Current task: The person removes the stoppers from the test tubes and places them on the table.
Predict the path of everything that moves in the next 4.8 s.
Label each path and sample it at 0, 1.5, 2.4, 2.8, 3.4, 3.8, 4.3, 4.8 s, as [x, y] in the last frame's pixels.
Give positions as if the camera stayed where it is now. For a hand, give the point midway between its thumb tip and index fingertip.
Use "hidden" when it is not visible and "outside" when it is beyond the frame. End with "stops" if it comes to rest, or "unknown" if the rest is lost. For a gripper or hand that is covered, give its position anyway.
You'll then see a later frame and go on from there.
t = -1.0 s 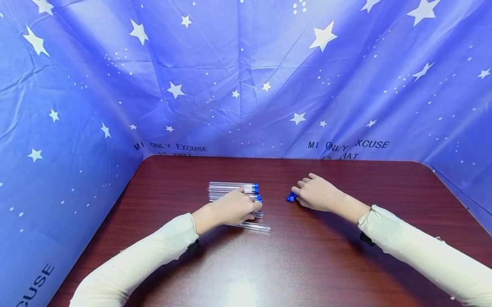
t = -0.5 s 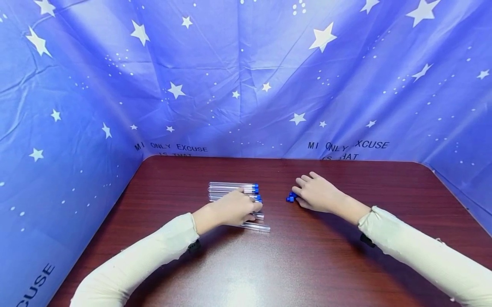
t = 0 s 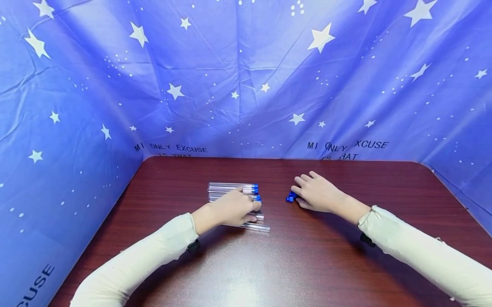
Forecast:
clear test tube: hidden [234, 201] [234, 202] [233, 203] [234, 202] [234, 196] [237, 175] [240, 166]
blue stopper: hidden [258, 202] [258, 204] [258, 204] [258, 203] [259, 197] [266, 176] [271, 169]
left hand: [262, 217] [255, 199] [255, 203] [256, 205] [255, 204] [254, 197] [260, 176] [265, 168]
right hand: [305, 195] [268, 201] [267, 204] [267, 206] [267, 204] [269, 199] [276, 179] [282, 171]

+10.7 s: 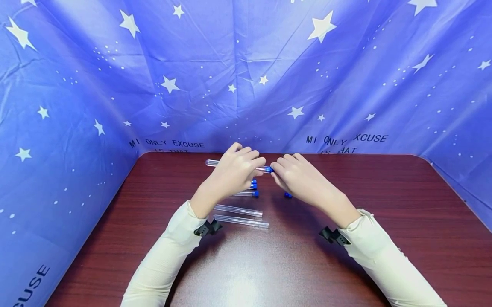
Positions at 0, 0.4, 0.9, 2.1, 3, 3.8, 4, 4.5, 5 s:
clear test tube: [238, 166] [236, 167] [236, 166] [236, 160] [239, 159] [242, 159] [244, 158] [242, 159] [240, 164]

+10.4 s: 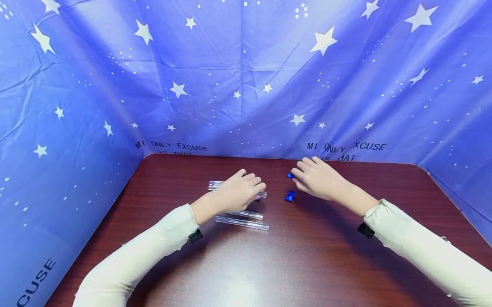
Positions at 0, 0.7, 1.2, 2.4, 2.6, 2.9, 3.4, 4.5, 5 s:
clear test tube: [238, 192] [237, 203] [236, 207] stops
blue stopper: [291, 176] [293, 185] [295, 189] [297, 191] [297, 192] [296, 192] [295, 191] hidden hidden
left hand: [266, 193] [264, 204] [262, 208] [260, 210] [259, 210] [259, 210] [260, 210] [255, 191] [253, 193]
right hand: [303, 177] [305, 187] [307, 191] [308, 193] [307, 193] [307, 193] [306, 193] [273, 190] [269, 196]

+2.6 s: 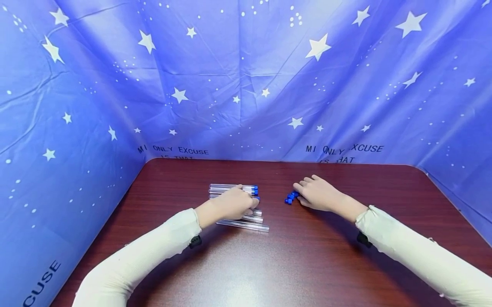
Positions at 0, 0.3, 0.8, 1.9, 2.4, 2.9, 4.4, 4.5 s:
left hand: [259, 212] [259, 212] [260, 211] [255, 193] stops
right hand: [307, 195] [306, 194] [306, 195] [273, 192] [268, 198] stops

